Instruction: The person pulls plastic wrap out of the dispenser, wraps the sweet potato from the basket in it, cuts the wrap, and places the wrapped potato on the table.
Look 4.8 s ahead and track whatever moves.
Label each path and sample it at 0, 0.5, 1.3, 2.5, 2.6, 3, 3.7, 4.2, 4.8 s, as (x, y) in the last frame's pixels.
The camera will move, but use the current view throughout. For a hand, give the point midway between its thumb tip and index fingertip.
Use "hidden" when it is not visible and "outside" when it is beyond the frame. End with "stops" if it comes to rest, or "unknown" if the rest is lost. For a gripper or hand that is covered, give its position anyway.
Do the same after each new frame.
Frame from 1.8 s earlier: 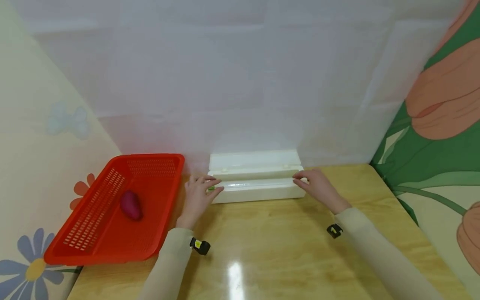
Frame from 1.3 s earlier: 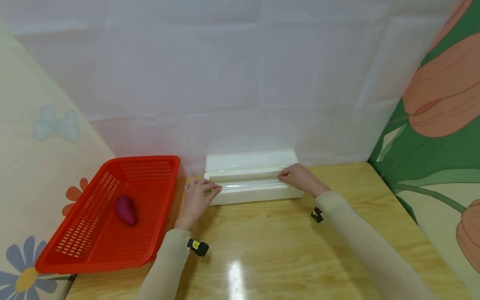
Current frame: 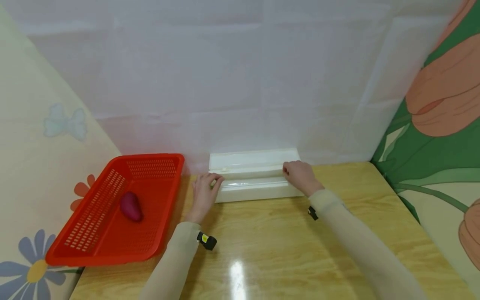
clear plastic wrap sheet: (255, 180) (257, 179) (257, 179) (259, 178) (259, 178) (258, 175) (260, 186) (264, 219) (261, 238)
left hand: (216, 179) (215, 177) (213, 174) (205, 178) (204, 179) (199, 176) (190, 200) (206, 252) (214, 294)
right hand: (277, 174) (286, 171) (281, 177) (292, 173) (293, 173) (298, 166) (314, 183) (317, 235) (305, 281)

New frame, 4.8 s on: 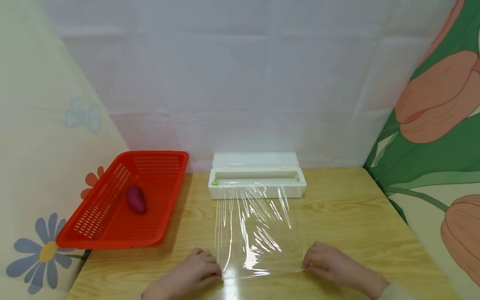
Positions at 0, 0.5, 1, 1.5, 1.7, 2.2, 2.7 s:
left hand: (213, 280) (212, 283) (210, 285) (209, 285) (208, 278) (169, 192) (131, 162)

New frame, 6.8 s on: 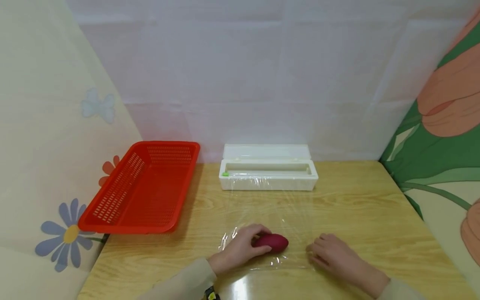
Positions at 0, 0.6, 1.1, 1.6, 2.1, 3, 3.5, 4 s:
purple sweet potato: (271, 242) (271, 240) (273, 242) (274, 242) (271, 237) (266, 232) (266, 226) (271, 223)
clear plastic wrap sheet: (269, 222) (270, 220) (269, 219) (269, 217) (269, 215) (268, 209) stops
left hand: (264, 242) (263, 236) (267, 242) (268, 246) (263, 237) (260, 224) (254, 217) (261, 224)
right hand: (299, 256) (287, 262) (285, 252) (286, 248) (286, 244) (266, 233) (267, 227) (268, 223)

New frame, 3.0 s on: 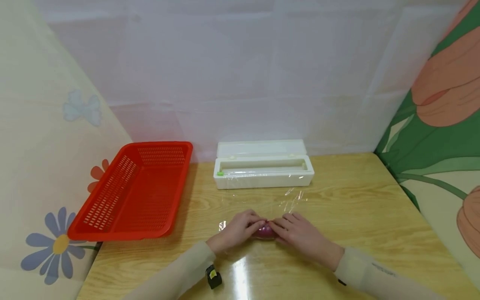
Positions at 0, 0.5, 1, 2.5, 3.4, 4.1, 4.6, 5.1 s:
purple sweet potato: (264, 231) (263, 224) (268, 221) (263, 206) (262, 197) stops
clear plastic wrap sheet: (265, 208) (264, 207) (265, 204) (262, 195) stops
left hand: (258, 223) (251, 217) (258, 223) (252, 208) (251, 201) (246, 198) (241, 200) (240, 199)
right hand: (264, 232) (265, 226) (266, 221) (264, 209) (264, 200) stops

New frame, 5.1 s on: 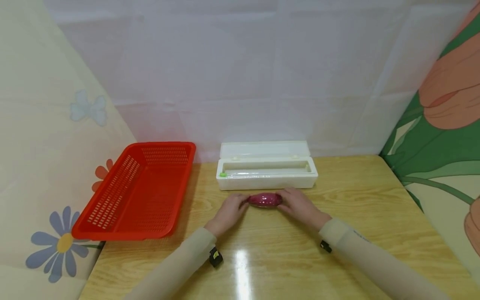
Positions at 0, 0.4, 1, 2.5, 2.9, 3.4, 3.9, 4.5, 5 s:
green slide cutter: (223, 175) (223, 175) (223, 175) (223, 174) (228, 174) (232, 175) (242, 174) (285, 172) (309, 172)
left hand: (242, 200) (243, 201) (236, 195) (217, 175) stops
right hand: (269, 200) (268, 201) (269, 198) (214, 175) (220, 176) (224, 175) (233, 175) (276, 175) (303, 174)

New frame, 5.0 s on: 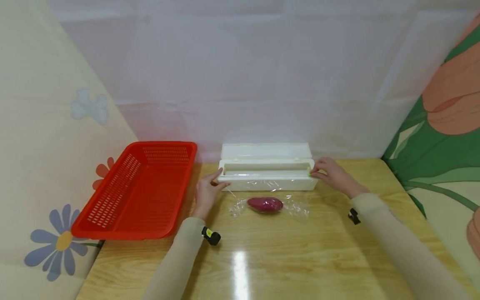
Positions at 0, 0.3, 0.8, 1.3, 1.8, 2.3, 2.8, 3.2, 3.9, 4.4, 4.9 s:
purple sweet potato: (265, 204) (265, 204) (265, 204) (265, 204) (265, 204) (265, 204) (265, 208) (264, 216) (265, 223) (264, 222) (263, 216)
clear plastic wrap sheet: (268, 197) (268, 197) (268, 197) (268, 197) (267, 198) (267, 197) (267, 200) (266, 206) (265, 214) stops
left hand: (218, 175) (218, 175) (216, 176) (225, 181) (252, 202) (253, 202) (253, 205) (251, 212) (251, 220) stops
right hand: (305, 176) (310, 176) (308, 171) (280, 202) (267, 205) (267, 204) (267, 207) (267, 216) (271, 224) (271, 218) (267, 217)

